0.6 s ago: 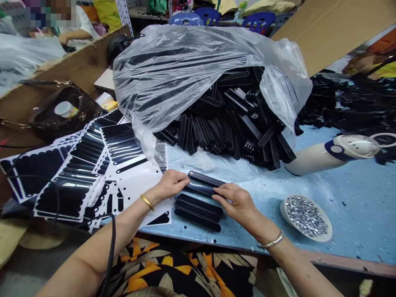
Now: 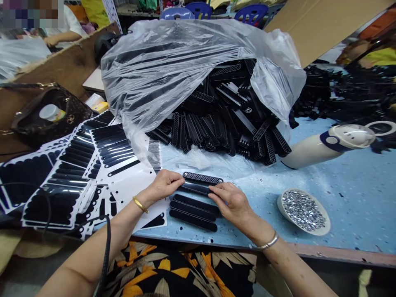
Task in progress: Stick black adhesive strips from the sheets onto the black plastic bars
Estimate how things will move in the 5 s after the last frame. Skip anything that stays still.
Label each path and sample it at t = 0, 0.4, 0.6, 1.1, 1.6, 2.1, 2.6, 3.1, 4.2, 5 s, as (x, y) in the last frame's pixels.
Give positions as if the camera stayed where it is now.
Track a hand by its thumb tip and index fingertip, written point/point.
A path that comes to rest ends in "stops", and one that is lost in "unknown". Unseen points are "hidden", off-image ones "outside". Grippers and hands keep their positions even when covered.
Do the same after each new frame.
white sheet of black adhesive strips: (121, 167) (121, 167) (121, 167) (121, 167) (121, 167) (121, 167) (121, 167) (121, 167) (121, 167) (131, 176)
black plastic bar with glossy strip: (196, 189) (201, 191) (201, 192) (198, 189) (198, 191) (204, 192) (205, 192) (202, 194) stops
thin black sliver: hidden hidden hidden hidden hidden hidden hidden (262, 206) (288, 258) hidden
left hand: (185, 180)/(182, 190) (184, 180)/(183, 189) (184, 181)/(182, 189) (183, 181)/(181, 189) (185, 184)/(187, 190) (185, 183)/(184, 190) (197, 185)/(185, 187) (187, 185)/(185, 187) (254, 192)/(262, 198) (98, 172)/(100, 164)
right hand: (211, 193)/(205, 187) (236, 191)/(230, 188) (228, 200)/(227, 197) (215, 184)/(220, 200) (197, 187)/(207, 193) (227, 179)/(222, 189) (218, 190)/(218, 197) (268, 180)/(261, 179) (300, 244)/(293, 245) (144, 179)/(141, 177)

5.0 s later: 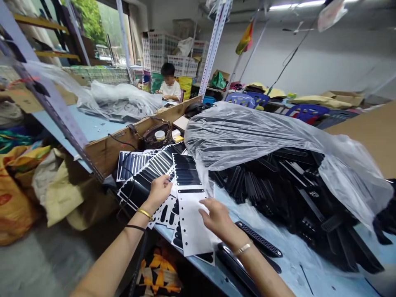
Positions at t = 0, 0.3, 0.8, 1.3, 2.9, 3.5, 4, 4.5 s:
white sheet of black adhesive strips: (191, 200) (191, 201) (185, 219) (190, 232) (178, 192) (180, 184) stops
glossy black adhesive strip: (191, 191) (191, 191) (191, 191) (186, 220) (267, 247) (266, 274) (273, 266) (280, 248)
left hand: (169, 183)/(171, 178) (176, 194)/(175, 187) (176, 194)/(174, 195) (183, 209)/(186, 210) (169, 168)/(173, 164) (250, 238)/(239, 242) (259, 242)/(244, 245) (269, 230)/(254, 234)
right hand: (202, 208)/(199, 205) (198, 194)/(200, 194) (202, 210)/(200, 207) (184, 212)/(184, 207) (295, 263)/(291, 261) outside/(292, 296) (307, 287)/(295, 280) (300, 265)/(290, 255)

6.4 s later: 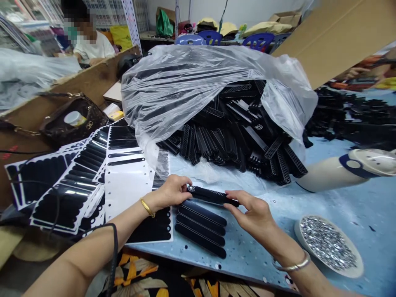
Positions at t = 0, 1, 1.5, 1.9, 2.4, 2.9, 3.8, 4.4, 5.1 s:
left hand: (190, 195)/(193, 191) (188, 191)/(192, 189) (186, 188)/(192, 187) (190, 183)/(190, 188) (189, 188)/(192, 187) (194, 184)/(192, 191) stops
right hand: (227, 200)/(224, 196) (221, 198)/(218, 196) (221, 197)/(217, 198) (220, 198)/(218, 200) (221, 198)/(218, 199) (220, 198)/(219, 201) (220, 201)/(218, 200) (220, 201)/(216, 199) (222, 203)/(220, 196)

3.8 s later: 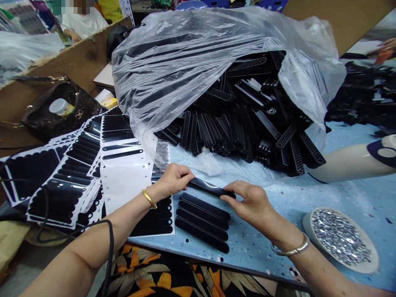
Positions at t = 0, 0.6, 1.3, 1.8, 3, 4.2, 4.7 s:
glossy black adhesive strip: (209, 187) (210, 189) (210, 189) (216, 195) (216, 191) (222, 195) (222, 197)
black plastic bar with lattice pattern: (209, 189) (209, 190) (209, 191) (216, 197) (216, 192) (220, 194) (220, 196)
thin black sliver: hidden hidden hidden (264, 200) (248, 229) (235, 196) (234, 196)
left hand: (193, 176)/(193, 183) (193, 177)/(192, 184) (194, 177)/(193, 183) (217, 197)/(218, 194) (240, 237)/(236, 245) (224, 204)/(222, 200) (223, 203)/(222, 201)
right hand: (224, 194)/(222, 193) (224, 195)/(220, 192) (227, 197)/(224, 189) (259, 200)/(258, 203) (251, 235)/(243, 233) (244, 194)/(239, 202) (242, 195)/(240, 206)

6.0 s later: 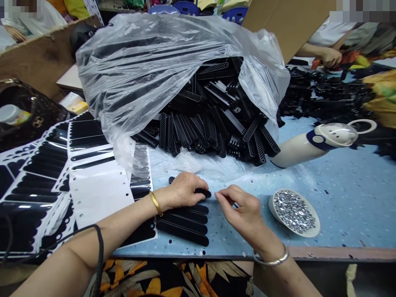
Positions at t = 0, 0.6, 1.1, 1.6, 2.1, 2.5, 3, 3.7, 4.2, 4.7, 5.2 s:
glossy black adhesive strip: (197, 191) (194, 191) (196, 190) (196, 190) (195, 190) (195, 190) (195, 190) (196, 192) (189, 212) (189, 206) hidden
bunch of black plastic bars: (184, 224) (184, 224) (184, 224) (184, 224) (184, 224) (184, 224) (184, 224) (184, 224) (186, 225) (182, 224) (193, 209)
left hand: (203, 196)/(207, 194) (186, 189)/(184, 193) (187, 189)/(187, 192) (187, 189)/(188, 191) (187, 189)/(188, 191) (186, 190)/(188, 191) (186, 189)/(189, 191) (191, 194)/(197, 190) (177, 252)/(179, 188) (160, 238)/(178, 192) (177, 189)/(174, 200)
right hand: (219, 191)/(218, 198) (208, 191)/(211, 198) (210, 191)/(214, 199) (211, 192)/(215, 199) (210, 191)/(214, 200) (211, 191)/(214, 199) (211, 191)/(215, 199) (204, 185)/(207, 196) (203, 225)/(206, 200) (195, 252)/(201, 215) (215, 198)/(213, 217)

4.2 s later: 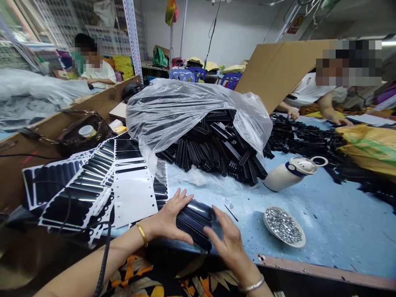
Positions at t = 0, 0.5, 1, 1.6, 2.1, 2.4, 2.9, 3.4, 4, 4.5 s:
white sheet of black adhesive strips: (132, 177) (132, 177) (132, 177) (132, 177) (132, 177) (132, 177) (132, 177) (134, 177) (140, 195) (143, 202)
bunch of black plastic bars: (196, 223) (191, 223) (201, 208) (198, 200) (196, 201) (196, 201) (199, 211) (185, 207) stops
left hand: (188, 243)/(191, 193) (174, 233)/(190, 197) (192, 190)/(186, 202) (189, 195)/(176, 197) (189, 182)/(189, 184) (187, 184)/(190, 182) (186, 198)/(189, 189) (129, 222)/(128, 189) (128, 236)/(126, 212) (127, 207)/(126, 209)
right hand: (209, 222)/(211, 204) (201, 251)/(208, 214) (218, 200)/(217, 218) (215, 202)/(218, 210) (209, 188)/(208, 196) (211, 187)/(210, 195) (216, 190)/(209, 194) (160, 224)/(159, 217) (146, 208)/(152, 209) (161, 224)/(159, 223)

